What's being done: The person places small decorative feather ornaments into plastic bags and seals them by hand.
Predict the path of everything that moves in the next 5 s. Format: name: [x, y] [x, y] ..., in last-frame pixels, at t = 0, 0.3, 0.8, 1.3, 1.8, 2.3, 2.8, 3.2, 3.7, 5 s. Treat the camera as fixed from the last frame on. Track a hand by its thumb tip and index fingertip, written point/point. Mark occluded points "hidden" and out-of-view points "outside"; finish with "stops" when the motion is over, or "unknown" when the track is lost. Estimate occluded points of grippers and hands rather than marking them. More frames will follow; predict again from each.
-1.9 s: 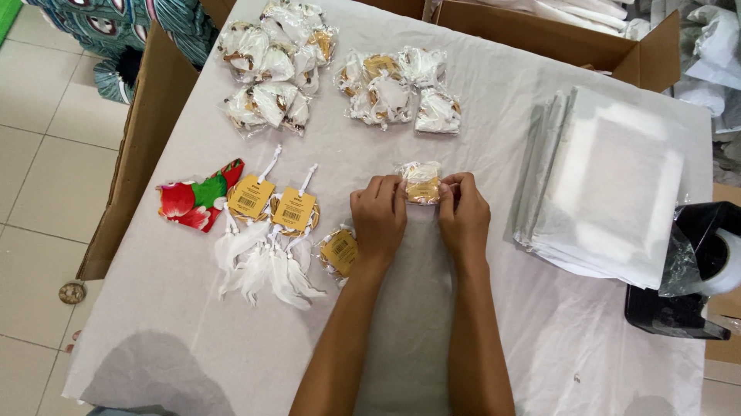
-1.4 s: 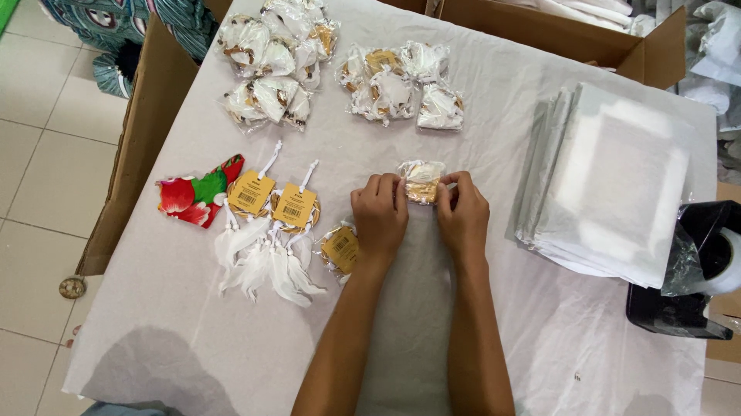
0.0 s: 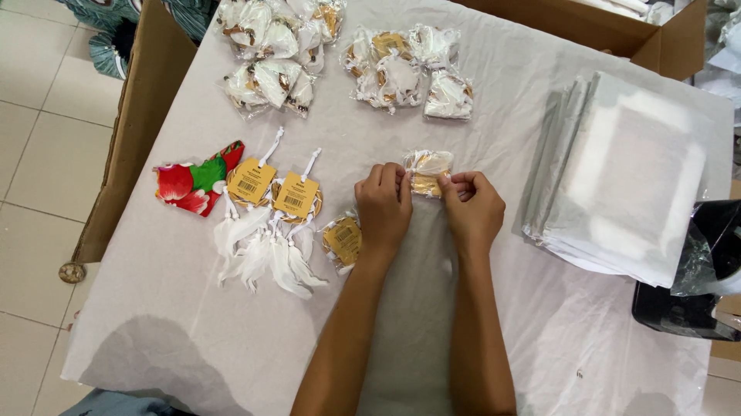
bagged feather ornament: [427, 174] [429, 176] [427, 177] [428, 175] [426, 174] [434, 189] [426, 188] [423, 190] [424, 192] [431, 144]
left hand: [407, 176]/[404, 178] [407, 176]/[404, 177] [407, 177]/[406, 176] [407, 176]/[405, 176] [402, 173]/[403, 175] [423, 185]/[417, 178] [408, 171]/[410, 172] [413, 172]/[411, 177] [413, 172]/[414, 177] [343, 156]/[354, 140]
right hand: [440, 181]/[452, 183] [451, 184]/[452, 183] [448, 189]/[461, 193] [453, 179]/[459, 176] [421, 196]/[428, 174] [459, 168]/[451, 165] [447, 175]/[452, 177] [429, 183]/[441, 171] [427, 189]/[442, 179] [470, 171]/[476, 154]

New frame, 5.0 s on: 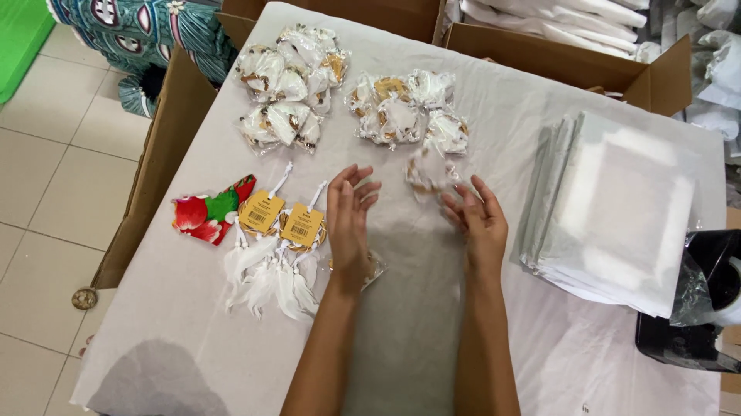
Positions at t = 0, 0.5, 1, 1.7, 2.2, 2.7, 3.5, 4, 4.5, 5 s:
bagged feather ornament: [370, 267] [370, 267] [358, 265] [382, 265] [380, 254] [371, 260] [378, 251] [376, 252] [375, 256] [370, 247]
left hand: [348, 185]/[358, 170] [384, 286]/[360, 224] [377, 285]/[345, 224] [391, 288]/[374, 232] [348, 249]/[324, 230] [339, 246]/[338, 247] [358, 258]/[354, 256] [362, 256]/[354, 249] [363, 259]/[355, 254] [359, 261]/[352, 248]
right hand: [468, 198]/[473, 182] [466, 204]/[476, 183] [466, 201]/[475, 183] [387, 238]/[389, 234] [384, 239]/[389, 229] [378, 248]/[382, 233] [387, 236]/[394, 226] [384, 237]/[391, 225] [393, 228]/[392, 229] [383, 243]/[390, 229]

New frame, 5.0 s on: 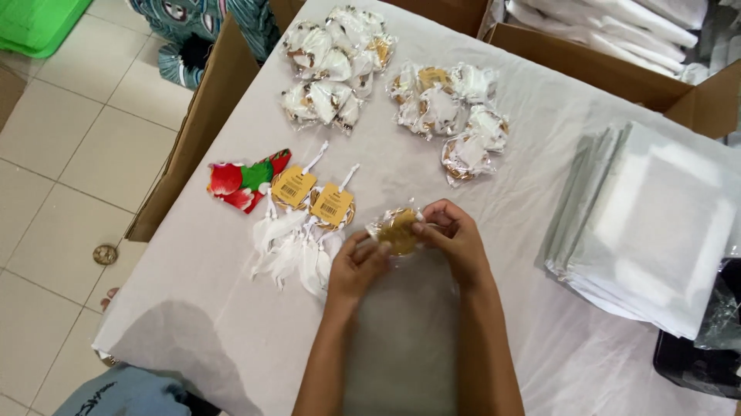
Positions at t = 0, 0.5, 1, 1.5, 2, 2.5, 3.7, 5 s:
bagged feather ornament: [467, 158] [467, 158] [488, 126] [461, 161] [478, 166] [456, 155] stops
bagged feather ornament: [398, 232] [407, 246] [407, 236] [406, 240] [417, 167] [415, 154] stops
white feather ornament with tag: [330, 211] [330, 211] [330, 211] [330, 211] [330, 211] [330, 211] [361, 223] [379, 216]
white feather ornament with tag: [291, 193] [291, 193] [291, 193] [291, 193] [291, 193] [291, 193] [308, 210] [307, 209]
left hand: [387, 244]/[379, 232] [412, 251]/[401, 252] [411, 249]/[401, 247] [409, 254]/[402, 238] [408, 169]/[399, 151] [372, 251]/[344, 219] [354, 268]/[327, 242] [341, 317]/[343, 339]
right hand: [411, 230]/[419, 218] [445, 199]/[457, 175] [477, 149]/[482, 138] [464, 159]/[478, 141] [487, 152]/[500, 147] [429, 161]/[458, 116] [371, 210]/[370, 185] [390, 191]/[387, 183]

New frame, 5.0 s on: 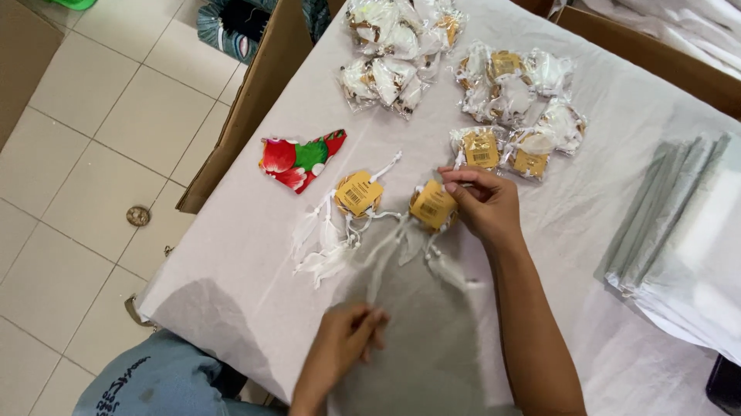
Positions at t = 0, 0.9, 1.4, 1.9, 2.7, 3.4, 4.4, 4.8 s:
white feather ornament with tag: [431, 211] [424, 201] [424, 201] [419, 202] [429, 209] stops
white feather ornament with tag: [358, 198] [358, 198] [358, 198] [358, 198] [372, 223] stops
right hand: [446, 186]/[443, 177] [492, 175]/[484, 170] [509, 173]/[509, 167] [434, 182]/[445, 181] [439, 194]/[441, 181] [442, 195]/[434, 182] [437, 209]/[430, 173] [432, 208]/[426, 173]

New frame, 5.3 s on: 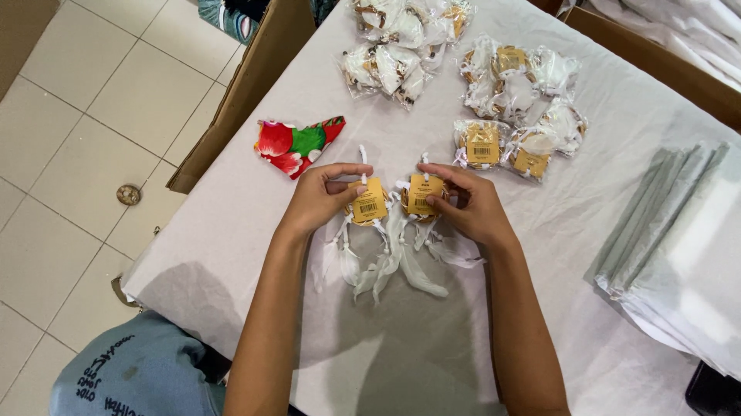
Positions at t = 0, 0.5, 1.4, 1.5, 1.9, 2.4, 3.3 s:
left hand: [368, 194]/[371, 169] [359, 174]/[364, 153] [363, 193]/[368, 171] [364, 193]/[368, 172] [358, 193]/[357, 162] [358, 205]/[334, 164] [389, 346]/[366, 302]
right hand: [425, 202]/[422, 165] [428, 196]/[422, 166] [428, 201]/[420, 169] [429, 202]/[420, 169] [440, 184]/[435, 166] [513, 160]/[519, 145] [516, 212]/[568, 196]

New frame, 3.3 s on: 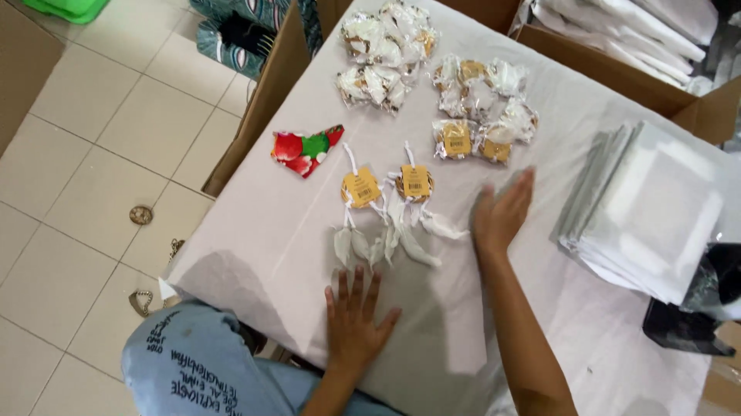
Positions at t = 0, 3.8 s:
right hand: [491, 191]/[530, 174] [484, 382]/[489, 362]

